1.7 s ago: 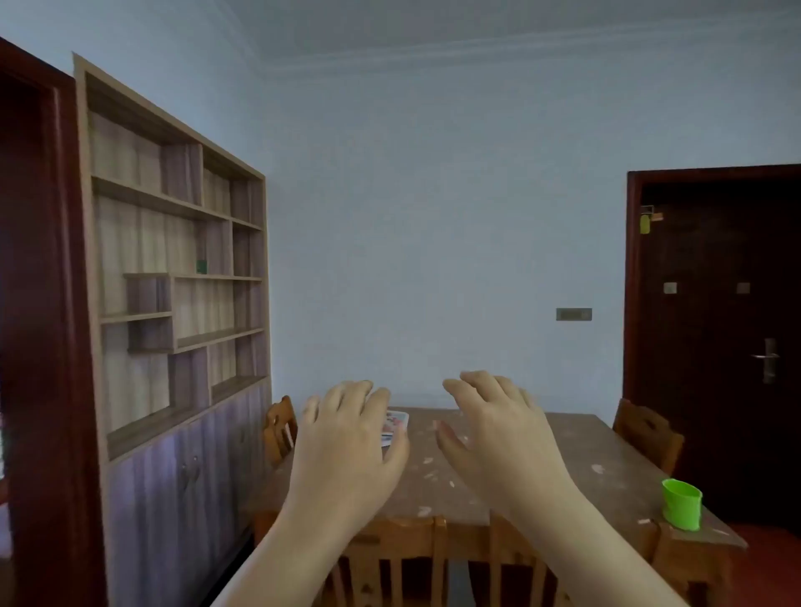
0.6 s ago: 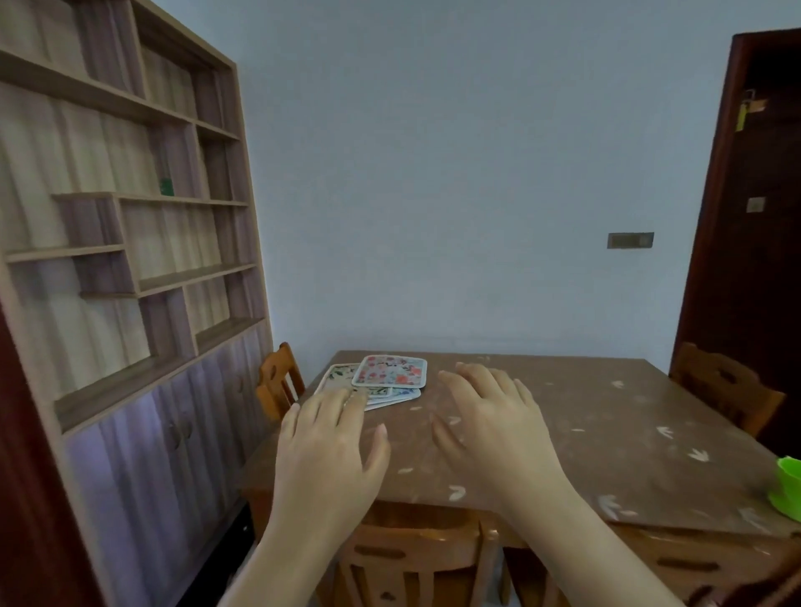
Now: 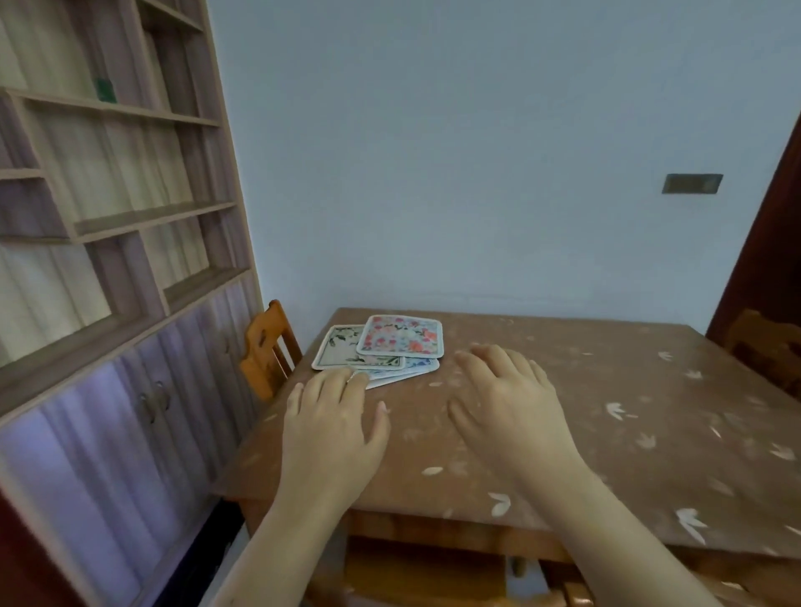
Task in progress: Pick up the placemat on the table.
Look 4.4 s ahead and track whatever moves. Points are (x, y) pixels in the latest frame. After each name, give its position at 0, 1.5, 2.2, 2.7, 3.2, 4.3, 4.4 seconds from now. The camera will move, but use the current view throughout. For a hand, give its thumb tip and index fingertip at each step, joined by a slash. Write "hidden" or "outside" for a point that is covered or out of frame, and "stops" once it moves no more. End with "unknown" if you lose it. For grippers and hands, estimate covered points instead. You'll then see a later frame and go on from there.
left hand: (379, 407)/(363, 378) (26, 416)/(23, 404) (157, 322)/(159, 314) (261, 308)/(267, 300) (314, 318)/(321, 312) (362, 357)/(370, 350) (363, 356)/(370, 350)
right hand: (460, 400)/(464, 362) (58, 404)/(73, 380) (180, 319)/(192, 309) (272, 314)/(287, 306) (319, 321)/(332, 316) (366, 355)/(377, 350) (366, 355)/(377, 350)

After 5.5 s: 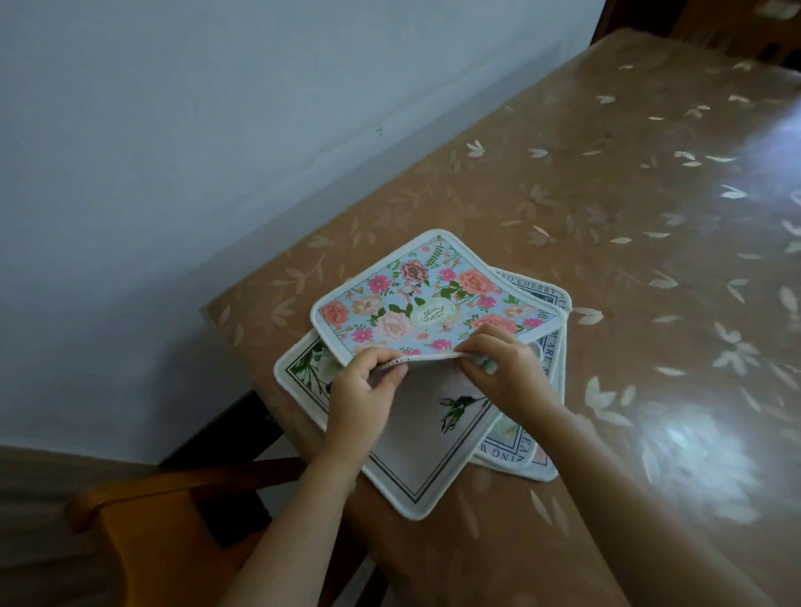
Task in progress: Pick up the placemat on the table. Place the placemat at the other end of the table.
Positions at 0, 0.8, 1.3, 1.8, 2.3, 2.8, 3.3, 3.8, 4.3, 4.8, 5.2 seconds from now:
light blue placemat with pink flowers: (433, 313) outside outside hidden hidden hidden outside outside outside outside outside
left hand: (403, 367)/(404, 357) outside unknown
right hand: (460, 360)/(459, 352) outside unknown

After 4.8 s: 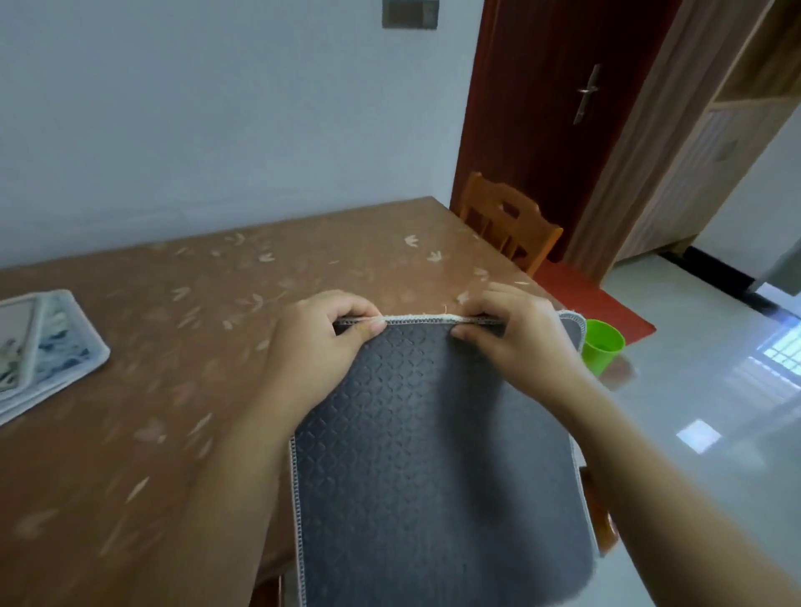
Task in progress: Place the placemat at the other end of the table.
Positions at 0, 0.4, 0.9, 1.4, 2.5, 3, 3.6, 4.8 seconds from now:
light blue placemat with pink flowers: (438, 463) (348, 303) (365, 329) (375, 365) (375, 365) (375, 363) (367, 373) (361, 389)
left hand: (380, 320)/(385, 324) (307, 264)/(316, 264) (345, 350)/(342, 350) (367, 441)/(364, 436) (426, 420)/(418, 410) (420, 408)/(417, 406) (375, 430)/(376, 421) (355, 421)/(356, 416)
right hand: (454, 329)/(460, 322) (375, 265)/(380, 259) (388, 338)/(389, 334) (404, 424)/(401, 417) (444, 413)/(442, 398) (448, 398)/(443, 394) (398, 420)/(398, 416) (407, 382)/(410, 378)

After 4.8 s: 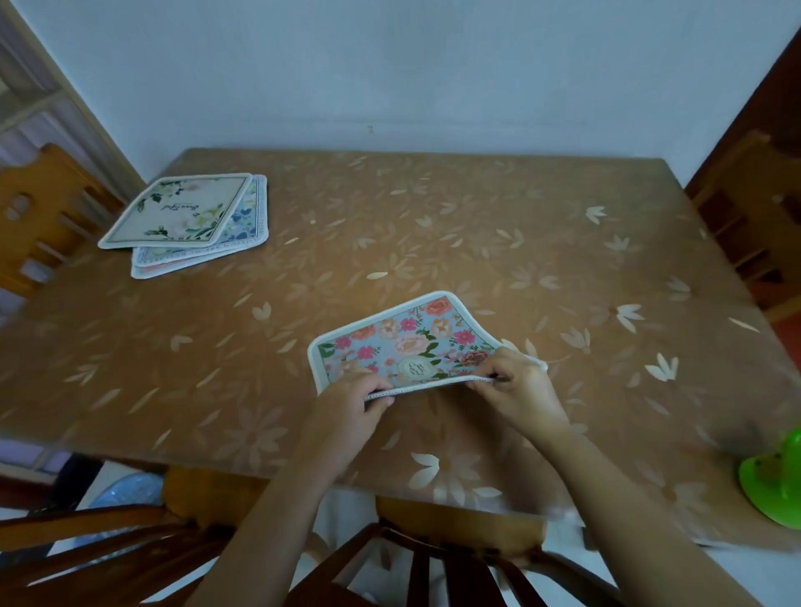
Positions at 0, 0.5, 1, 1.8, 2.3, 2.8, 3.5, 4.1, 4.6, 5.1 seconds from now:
light blue placemat with pink flowers: (413, 367) (472, 313) (515, 302) (477, 353) (476, 361) (475, 363) (477, 372) stops
left hand: (390, 396)/(393, 391) (420, 279)/(439, 273) (476, 214)/(486, 212) (423, 418)/(429, 416) (426, 444)/(428, 434) (428, 444)/(430, 438) (431, 454)/(427, 450) (433, 457)/(428, 454) stops
right hand: (473, 384)/(477, 382) (527, 294)/(540, 295) (559, 223)/(576, 225) (493, 427)/(502, 427) (513, 461)/(517, 447) (522, 457)/(529, 451) (533, 468)/(544, 462) (530, 473)/(542, 471) stops

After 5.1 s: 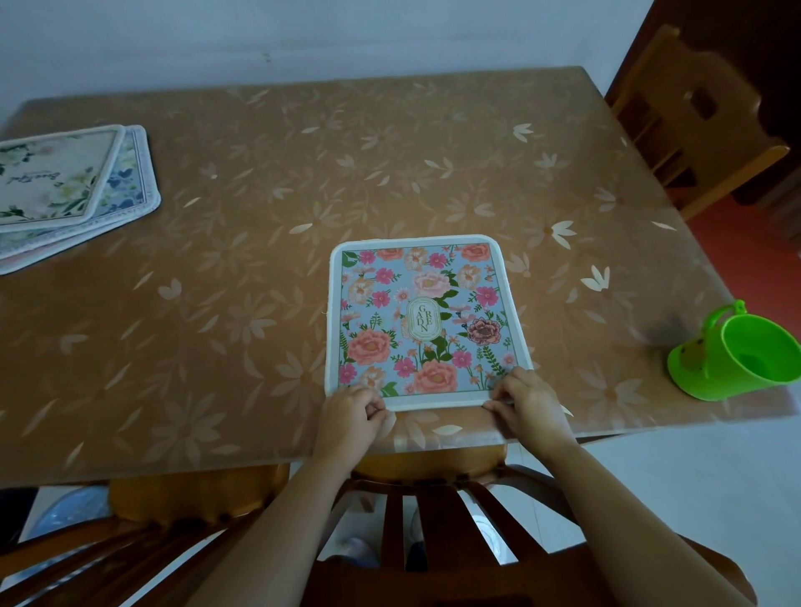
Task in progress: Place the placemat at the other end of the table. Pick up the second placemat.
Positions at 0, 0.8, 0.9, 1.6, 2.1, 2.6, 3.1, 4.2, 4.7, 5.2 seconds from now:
left hand: (385, 410)/(381, 411) (385, 396)/(376, 358) (387, 396)/(379, 357) (406, 314)/(400, 282) (402, 269)/(396, 242) (397, 313)/(386, 280) (403, 370)/(391, 341) (169, 559)/(142, 519) outside outside
right hand: (488, 405)/(498, 400) (475, 393)/(483, 348) (466, 388)/(477, 344) (426, 316)/(432, 277) (426, 269)/(439, 236) (443, 307)/(465, 269) (440, 367)/(455, 327) (217, 508)/(210, 453) outside outside

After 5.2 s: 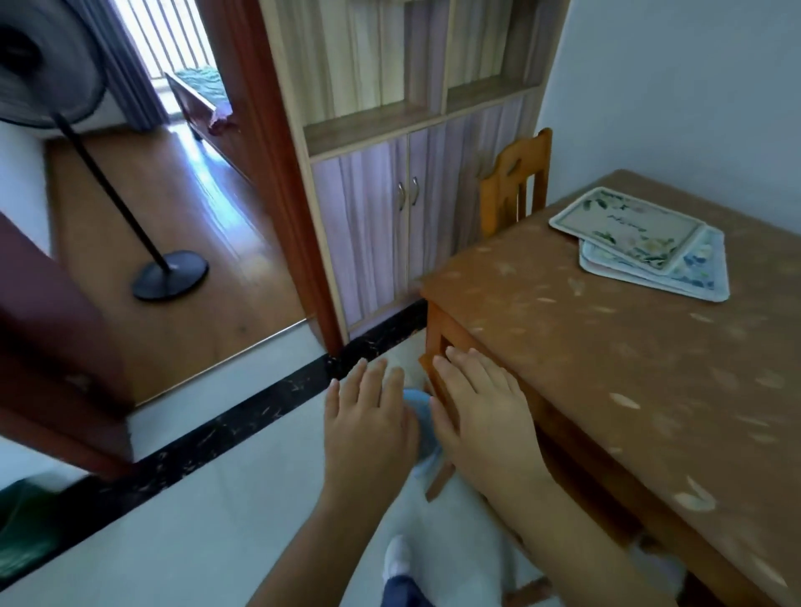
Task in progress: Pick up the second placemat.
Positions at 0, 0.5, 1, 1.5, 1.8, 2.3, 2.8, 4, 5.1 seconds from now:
cream placemat with white flowers and lettering: (628, 225) (628, 225) (628, 225) (628, 225) (628, 225) (628, 225) (628, 225) (628, 225) (616, 209)
left hand: (400, 413)/(392, 378) (332, 277)/(327, 253) (270, 200)/(274, 189) (315, 164)/(323, 164) (381, 149)/(387, 139) (464, 135)/(474, 132) (512, 158)/(527, 150) (578, 234)/(593, 232) (587, 190)/(592, 190)
right hand: (433, 404)/(442, 365) (353, 272)/(358, 243) (293, 209)/(299, 187) (332, 182)/(342, 165) (393, 157)/(406, 144) (473, 149)/(489, 138) (523, 160)/(545, 148) (577, 247)/(598, 242) (595, 203)/(601, 203)

